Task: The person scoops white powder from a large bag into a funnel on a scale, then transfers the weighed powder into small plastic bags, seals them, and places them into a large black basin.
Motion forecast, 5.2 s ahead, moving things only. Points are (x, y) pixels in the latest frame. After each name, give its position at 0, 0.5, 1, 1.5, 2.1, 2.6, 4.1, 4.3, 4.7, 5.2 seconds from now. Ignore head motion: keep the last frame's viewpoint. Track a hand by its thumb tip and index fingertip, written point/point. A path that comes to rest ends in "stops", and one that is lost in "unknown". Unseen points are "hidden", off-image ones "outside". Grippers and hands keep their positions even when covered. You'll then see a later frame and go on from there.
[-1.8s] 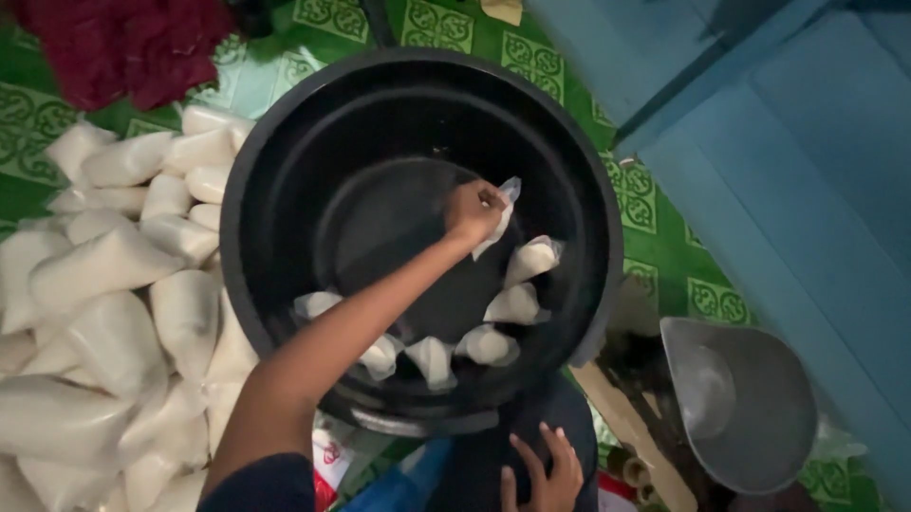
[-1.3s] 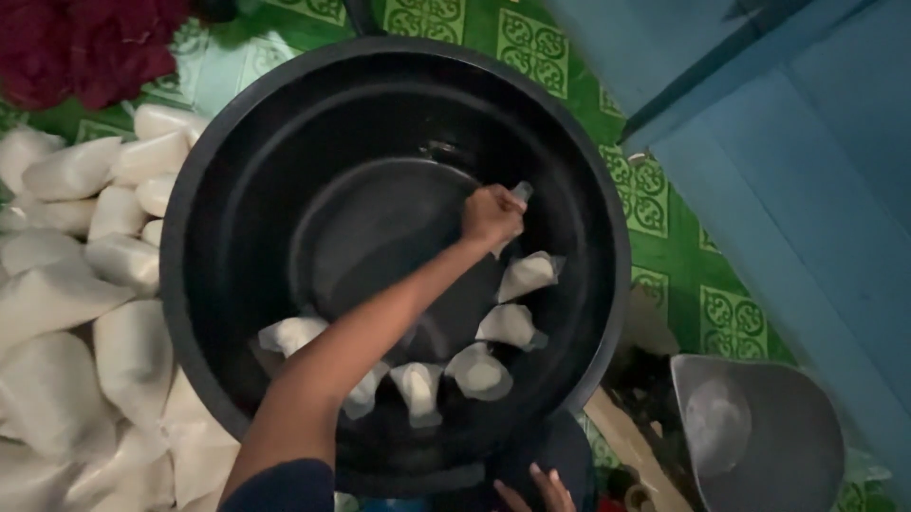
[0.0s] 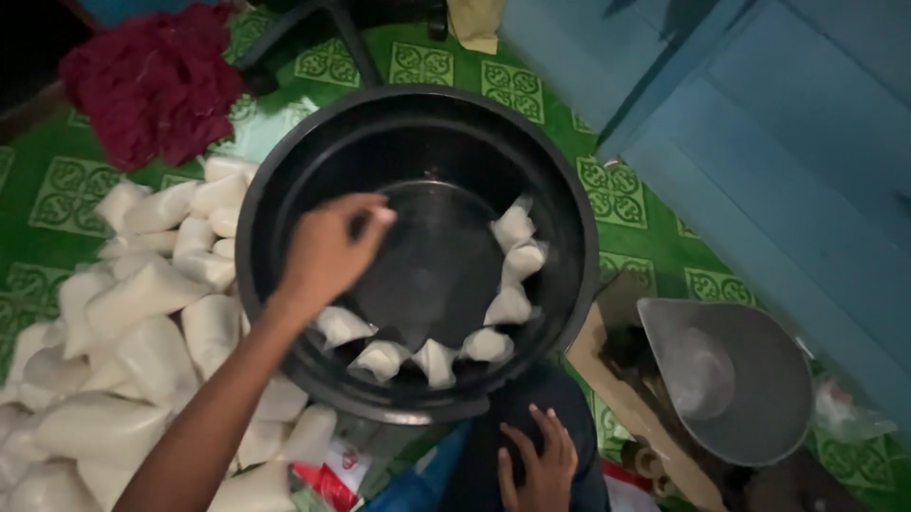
left hand: (386, 216)/(385, 204) (265, 265)/(277, 232) (249, 277)/(274, 236) (253, 297)/(258, 253) (287, 351)/(277, 310) (326, 383)/(315, 352) (258, 318)/(283, 281) (262, 331)/(287, 297) (279, 362)/(302, 326) (340, 423)/(358, 390)
right hand: (502, 447)/(504, 426) (406, 490)/(414, 445) (382, 487)/(426, 429) (395, 480)/(450, 428) (451, 425)/(516, 395) (490, 407)/(549, 367) (421, 425)/(490, 383) (427, 417)/(490, 377) (458, 402)/(521, 361) (531, 376)/(572, 325)

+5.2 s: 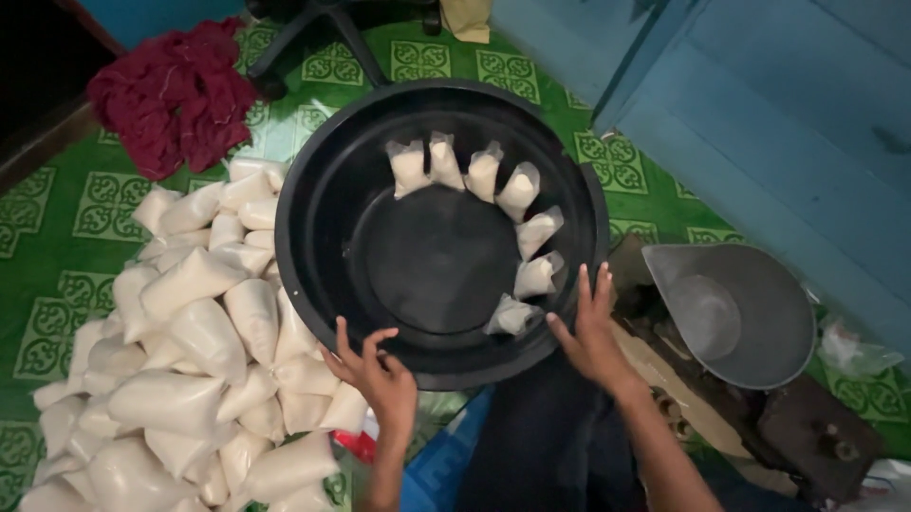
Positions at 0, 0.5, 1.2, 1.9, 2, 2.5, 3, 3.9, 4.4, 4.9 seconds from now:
large black basin: (441, 235) (441, 237) (440, 241) (441, 235) (441, 234) (433, 224) (394, 208) (384, 197) stops
red-topped packet of plastic bags: (665, 465) (665, 465) (665, 465) (665, 465) (665, 465) (665, 465) (665, 465) (663, 466) (649, 448) (654, 443)
left hand: (380, 368)/(395, 337) (352, 336)/(348, 319) (302, 297)/(322, 270) (343, 336)/(356, 313) (348, 340)/(364, 317) (363, 352)/(373, 327) (373, 358)/(378, 327) (650, 497)/(698, 454) (657, 465)/(681, 444) (675, 467)/(702, 457)
right hand: (549, 318)/(583, 267) (550, 317)/(588, 279) (492, 356)/(525, 315) (537, 322)/(566, 272) (544, 317)/(569, 266) (559, 305)/(587, 261) (656, 427)/(681, 378) outside/(735, 483) (698, 483)/(714, 485) (728, 487)/(733, 483)

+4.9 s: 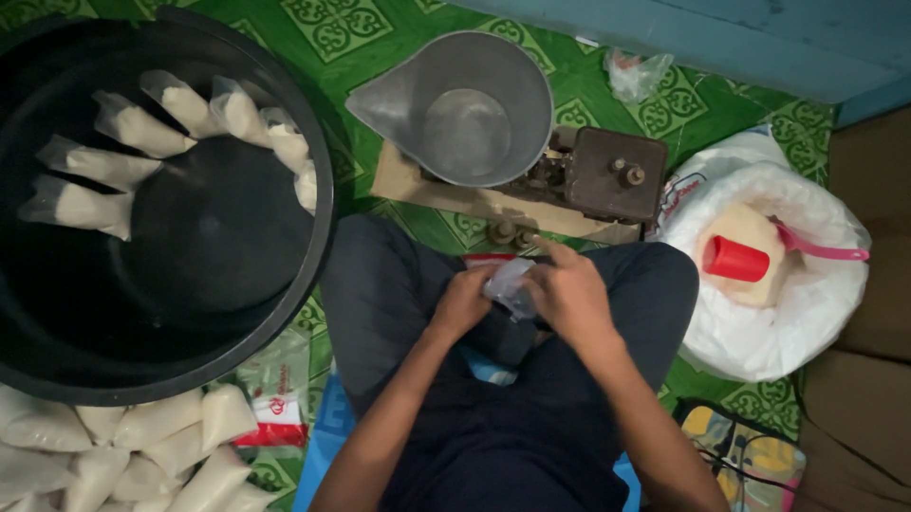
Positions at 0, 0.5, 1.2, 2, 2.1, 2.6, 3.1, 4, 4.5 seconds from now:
small clear plastic bag: (512, 284) (593, 262) (612, 272) (661, 265) (665, 269) (716, 276) (766, 268) (761, 234) (788, 230)
red-topped packet of plastic bags: (494, 274) (511, 300) (506, 285) stops
red plastic cup: (735, 260) (735, 260) (735, 260) (735, 260) (735, 260) (735, 260) (736, 258) (793, 255) (831, 243)
left hand: (491, 292)/(508, 270) (512, 357)/(513, 287) (562, 288)/(554, 286) (677, 295)/(684, 294) (686, 296)/(696, 305) (737, 292)/(749, 277) (761, 274)/(773, 252) (764, 247)/(773, 224) (798, 244)/(798, 216)
right hand: (525, 285)/(528, 279) (662, 231)/(652, 256) (689, 254)/(682, 248) (686, 288)/(686, 290) (689, 292)/(691, 292) (725, 292)/(723, 286) (744, 257)/(779, 251) (846, 252)/(865, 243) (871, 239)/outside

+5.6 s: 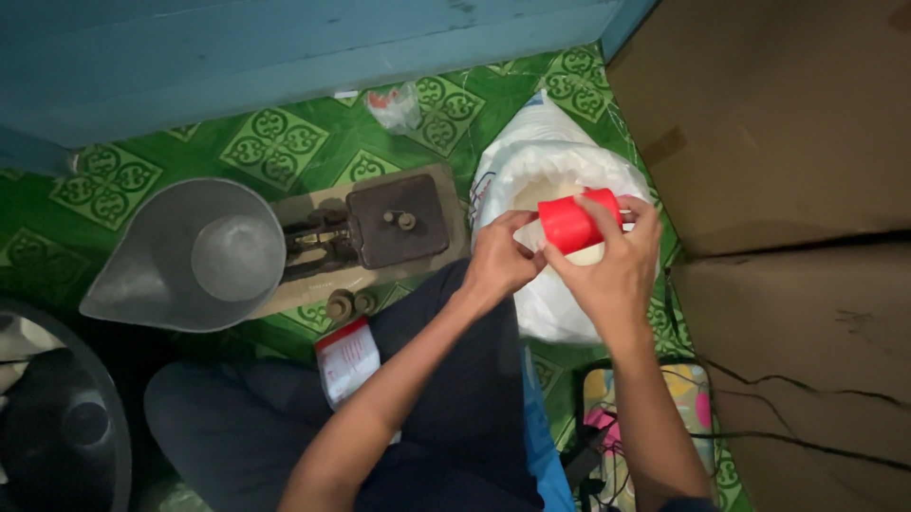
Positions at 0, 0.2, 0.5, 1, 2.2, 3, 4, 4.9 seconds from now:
small clear plastic bag: (528, 236) (524, 241) (502, 248) (500, 243) (526, 233) (525, 234) (498, 241) (505, 230)
red plastic cup: (578, 220) (582, 223) (578, 236) (557, 235) (573, 223) (572, 223) (574, 228) (578, 221)
left hand: (543, 252)/(539, 217) (532, 257)/(528, 221) (510, 264)/(507, 228) (502, 257)/(501, 223) (533, 248)/(530, 214) (535, 249)/(538, 216) (501, 257)/(499, 222) (511, 244)/(508, 209)
right hand: (546, 245)/(582, 198) (567, 233)/(602, 193) (567, 240)/(597, 220) (537, 238)/(555, 216) (546, 247)/(582, 203) (540, 249)/(573, 205) (558, 214)/(591, 207) (575, 231)/(604, 204)

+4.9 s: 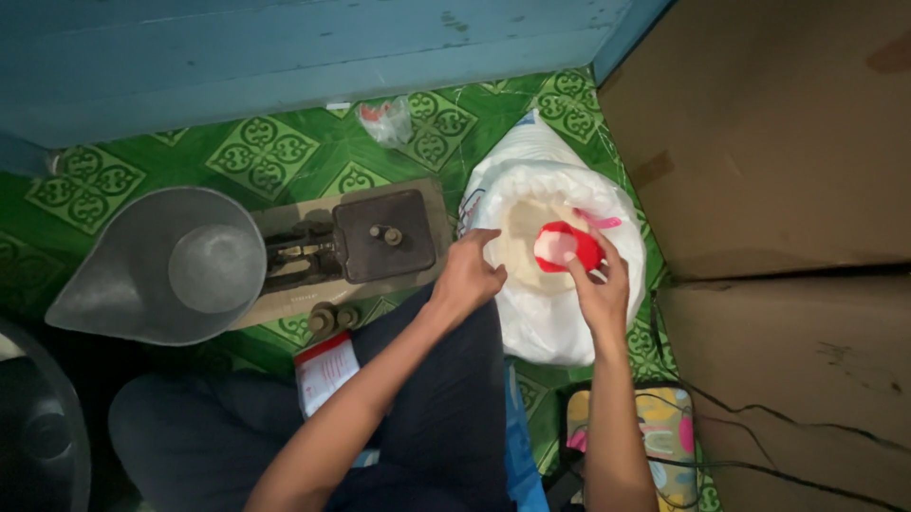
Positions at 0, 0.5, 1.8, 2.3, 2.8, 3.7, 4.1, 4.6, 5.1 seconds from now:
small clear plastic bag: (494, 252) (499, 252) (497, 251) (490, 251) (474, 262) (259, 339) (129, 335) (136, 304) (184, 270)
red plastic cup: (567, 247) (540, 247) (540, 244) (562, 253) (536, 259) (529, 269) stops
left hand: (500, 267)/(498, 231) (514, 263)/(510, 228) (505, 265)/(505, 231) (497, 265)/(497, 230) (476, 282)/(480, 240) (204, 393)/(206, 337) (64, 379)/(78, 339) (64, 303)/(71, 287) (118, 303)/(129, 267)
right hand: (564, 256)/(594, 231) (511, 268)/(551, 223) (509, 266)/(550, 224) (541, 265)/(580, 240) (528, 262)/(538, 257) (227, 321)/(223, 321) (46, 331)/(34, 330) (71, 305)/(66, 296) (173, 273)/(172, 264)

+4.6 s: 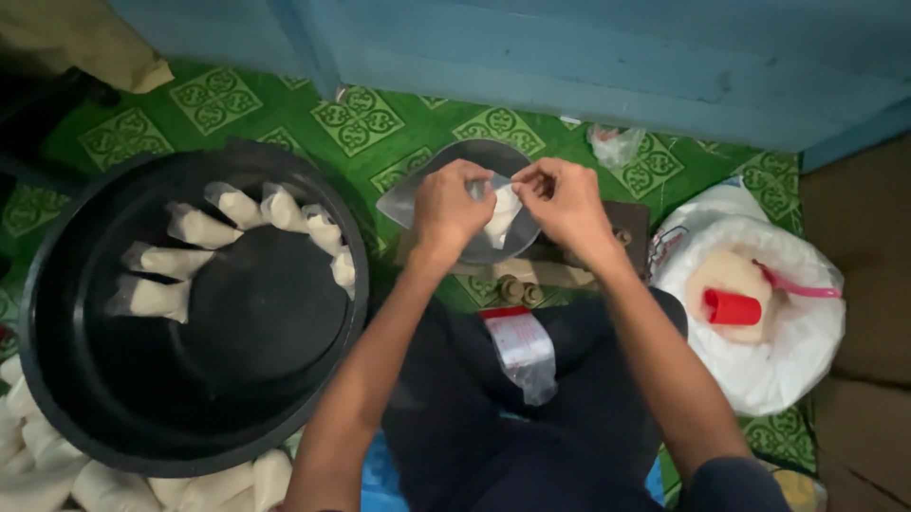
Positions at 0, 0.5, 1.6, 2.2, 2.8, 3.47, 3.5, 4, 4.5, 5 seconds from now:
small clear plastic bag: (500, 209) (515, 199) (536, 202) (535, 203) (537, 202) (526, 210) stops
red plastic cup: (732, 307) (732, 307) (732, 307) (732, 307) (732, 307) (748, 289) (741, 296) (729, 299) (741, 301) (755, 304)
left hand: (488, 187)/(492, 178) (503, 202)/(514, 179) (546, 214)/(548, 185) (532, 225)/(536, 210) (553, 206)/(535, 211) (566, 238)/(564, 236) (564, 247)/(564, 242) (494, 390)/(491, 381) (469, 409)/(459, 408) (473, 405)/(467, 404)
right hand: (519, 188)/(516, 181) (539, 195)/(537, 189) (548, 198)/(547, 194) (542, 212)/(555, 174) (562, 203)/(561, 191) (753, 276)/(768, 265) (760, 281)/(779, 271) (733, 289)/(773, 295) (777, 299)/(792, 288) (795, 299)/(805, 289)

